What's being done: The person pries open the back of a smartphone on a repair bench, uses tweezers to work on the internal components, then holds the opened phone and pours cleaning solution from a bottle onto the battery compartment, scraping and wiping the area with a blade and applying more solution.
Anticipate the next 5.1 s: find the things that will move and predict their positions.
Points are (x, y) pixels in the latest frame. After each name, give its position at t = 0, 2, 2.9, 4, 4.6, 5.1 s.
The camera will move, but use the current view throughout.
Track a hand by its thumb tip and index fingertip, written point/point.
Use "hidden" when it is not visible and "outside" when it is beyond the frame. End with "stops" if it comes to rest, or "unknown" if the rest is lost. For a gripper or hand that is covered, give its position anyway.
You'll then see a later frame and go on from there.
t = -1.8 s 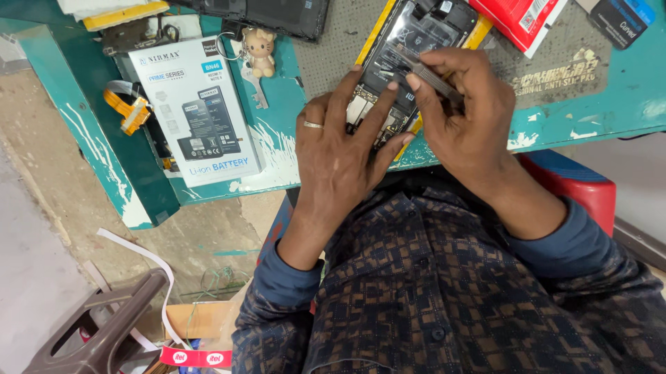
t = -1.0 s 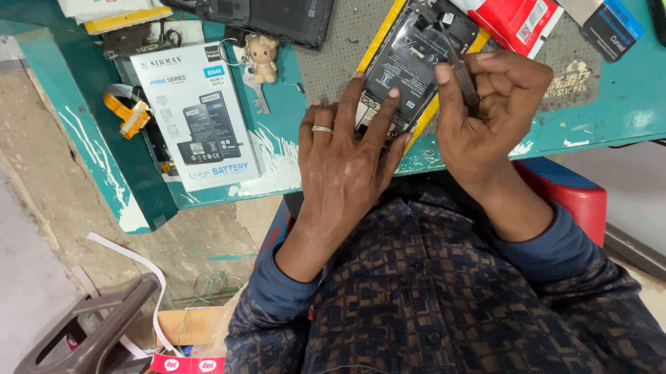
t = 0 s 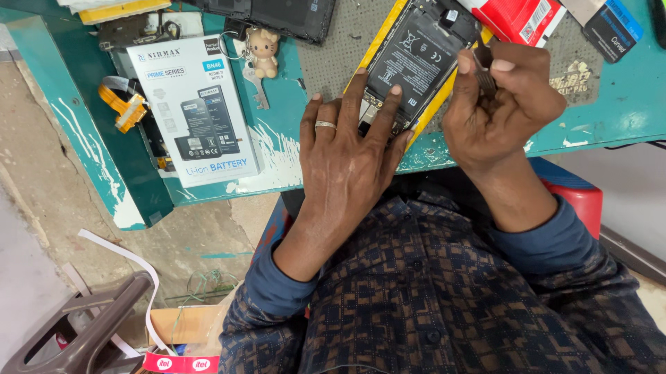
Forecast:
opened smartphone with exposed battery: (413, 68) (420, 70) (361, 123) (378, 84) (365, 86) (357, 82)
metal tweezers: (483, 66) hidden hidden outside stops
left hand: (408, 134)/(394, 91) (415, 133)/(341, 74) (370, 170)/(293, 150) (372, 136)/(349, 90) (397, 98)/(378, 62) (448, 132)/(384, 39)
right hand: (464, 64)/(505, 73) outside (517, 29)/outside (495, 102)/(465, 68) (468, 131)/(452, 89) (452, 139)/(441, 99)

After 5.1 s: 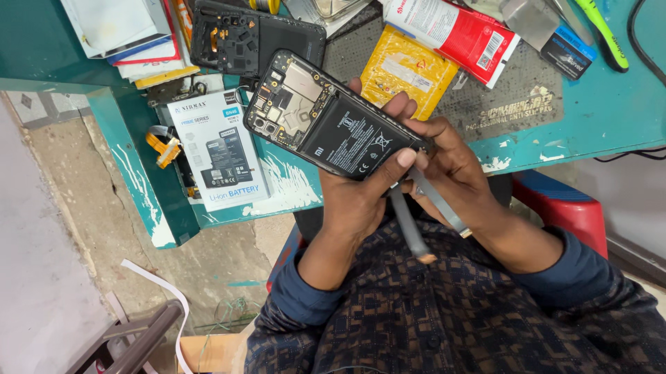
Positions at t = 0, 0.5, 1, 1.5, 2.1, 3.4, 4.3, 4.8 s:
opened smartphone with exposed battery: (336, 118) (335, 128) (352, 138) (371, 131) (365, 122) (361, 180) (367, 174) (373, 178)
dark bottle of glue cleaning solution: hidden hidden hidden hidden hidden outside (579, 114) (591, 94)
left hand: (408, 153)/(354, 85) (411, 172)/(364, 99) (418, 213)/(409, 153) (429, 205)/(422, 168) (426, 197)/(420, 155) (413, 276)/(413, 176) (425, 274)/(421, 169) (435, 280)/(429, 175)
right hand: (421, 159)/(409, 127) (438, 151)/(434, 132) (440, 197)/(424, 181) (457, 199)/(447, 179) (459, 192)/(445, 171) (589, 24)/outside (507, 184)/(496, 203) (512, 194)/(494, 179)

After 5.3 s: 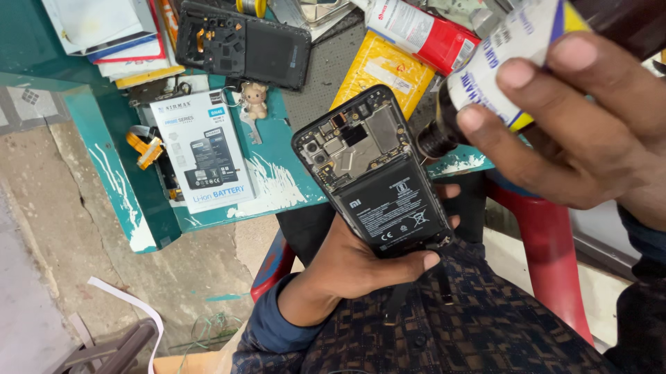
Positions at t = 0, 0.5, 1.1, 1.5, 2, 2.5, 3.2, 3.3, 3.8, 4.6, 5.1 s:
opened smartphone with exposed battery: (371, 173) (337, 148) (327, 146) (327, 149) (337, 146) (342, 146) (369, 160) (369, 161) (372, 158) (367, 151) (370, 146)
dark bottle of glue cleaning solution: (546, 57) (561, 43) (546, 68) (551, 70) (548, 73) (548, 71) (542, 113) (534, 117) (509, 141) (486, 149) (498, 147)
left hand: (432, 260)/(430, 174) (391, 203)/(392, 152) (358, 195)/(380, 142) (355, 203)/(388, 151) (362, 175)/(390, 153) (404, 206)/(399, 159) (428, 223)/(417, 192) (424, 219)/(411, 189) (412, 203)/(403, 183) (405, 194)/(394, 172) (411, 192)/(397, 165)
right hand: (503, 93)/(474, 119) (510, 99)/(507, 77) (505, 119)/(529, 43) (506, 120)/(537, 58) (499, 123)/(551, 41) (494, 125)/(557, 36) (511, 156)/(542, 123) (518, 157)/(503, 134) (480, 178)/(454, 182) (448, 192)/(414, 197) (447, 181)/(410, 187)

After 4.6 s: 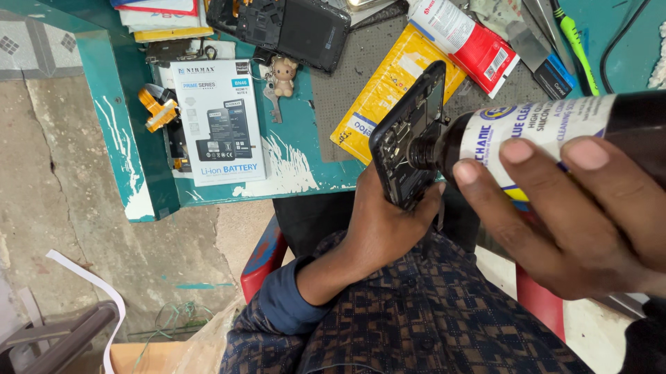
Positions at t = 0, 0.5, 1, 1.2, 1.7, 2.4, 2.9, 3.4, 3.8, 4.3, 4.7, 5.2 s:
opened smartphone with exposed battery: (407, 138) (409, 133) (415, 133) (417, 133) (401, 141) (410, 142) (421, 140) (421, 136) (423, 135) (426, 135) stops
dark bottle of glue cleaning solution: (557, 140) (570, 139) (588, 107) (595, 102) (653, 49) (645, 103) (588, 125) (578, 129) (571, 131) (574, 128) (596, 111) (608, 112)
left hand: (440, 186)/(433, 162) (445, 185)/(435, 156) (451, 182)/(450, 143) (451, 183)/(451, 138) (454, 201)/(445, 145) (466, 209)/(461, 161) (475, 208)/(474, 175) (475, 203)/(470, 186) (475, 202)/(469, 183) (472, 202)/(465, 181) (473, 202)/(472, 163) (474, 203)/(471, 159)
right hand: (501, 183)/(473, 182) (502, 172)/(469, 172) (528, 145)/(498, 137) (531, 136)/(497, 130) (607, 68)/(612, 37) (549, 159)/(579, 91) (607, 158)/(589, 144) (579, 162)/(561, 149) (579, 165)/(548, 151) (584, 163)/(548, 150) (592, 141)/(567, 125) (598, 149)/(570, 132)

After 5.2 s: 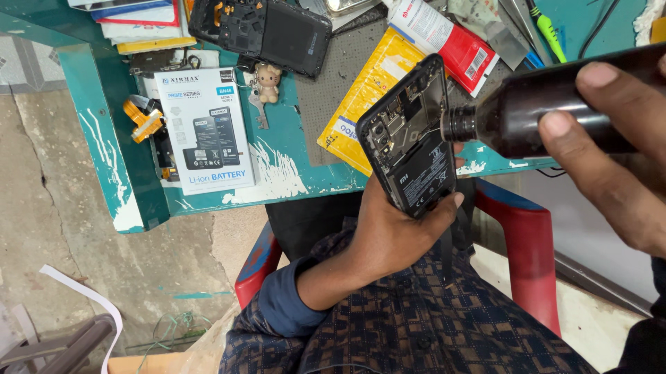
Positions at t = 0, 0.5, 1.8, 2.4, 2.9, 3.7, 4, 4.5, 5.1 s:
opened smartphone with exposed battery: (409, 138) (409, 138) (409, 146) (399, 137) (392, 135) (387, 131) (385, 127) (374, 106) (357, 106)
dark bottle of glue cleaning solution: (578, 107) (574, 121) (599, 108) (589, 144) (588, 170) (589, 198) (589, 205) (605, 177) (557, 197)
left hand: (457, 201)/(451, 158) (456, 198)/(453, 161) (463, 242)/(459, 159) (461, 224)/(455, 187) (457, 219)/(445, 180) (456, 211)/(447, 173) (459, 209)/(447, 161) (432, 168)/(420, 104) (423, 138)/(413, 99)
right hand: (571, 143)/(543, 128) (566, 153)/(539, 147) (592, 156)/(592, 125) (578, 179)/(555, 170) (577, 205)/(557, 196) (567, 230)/(556, 217) (564, 235)/(556, 222) (571, 210)/(633, 160) (543, 231)/(528, 225)

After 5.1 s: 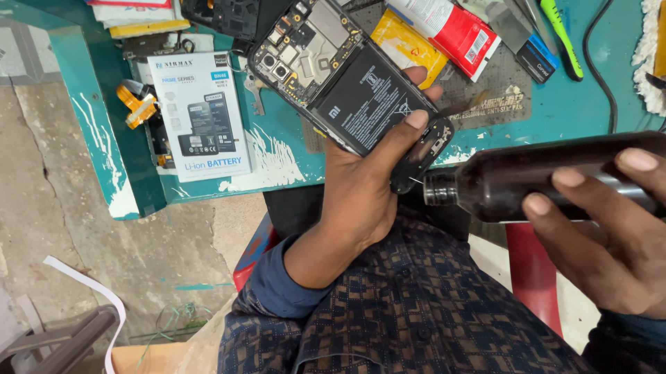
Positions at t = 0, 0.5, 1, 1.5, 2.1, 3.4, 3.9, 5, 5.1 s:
opened smartphone with exposed battery: (351, 85) (350, 87) (351, 87) (353, 89) (355, 92) (366, 90) (403, 86) stops
dark bottle of glue cleaning solution: (557, 180) (541, 180) (540, 184) (543, 179) (560, 174) (588, 139) (612, 94) (571, 127) (569, 128)
left hand: (418, 117)/(408, 77) (420, 125)/(406, 84) (423, 125)/(409, 86) (426, 129)/(411, 86) (431, 130)/(411, 85) (446, 151)/(426, 87) (463, 184)/(461, 124) (478, 186)/(443, 103) (479, 187)/(441, 103)
right hand: (542, 215)/(526, 208) (526, 222)/(507, 207) (515, 234)/(503, 214) (518, 222)/(506, 207) (525, 215)/(517, 200) (579, 196)/(558, 159) (592, 142)/(645, 90) (578, 173)/(540, 155) (571, 172)/(537, 158)

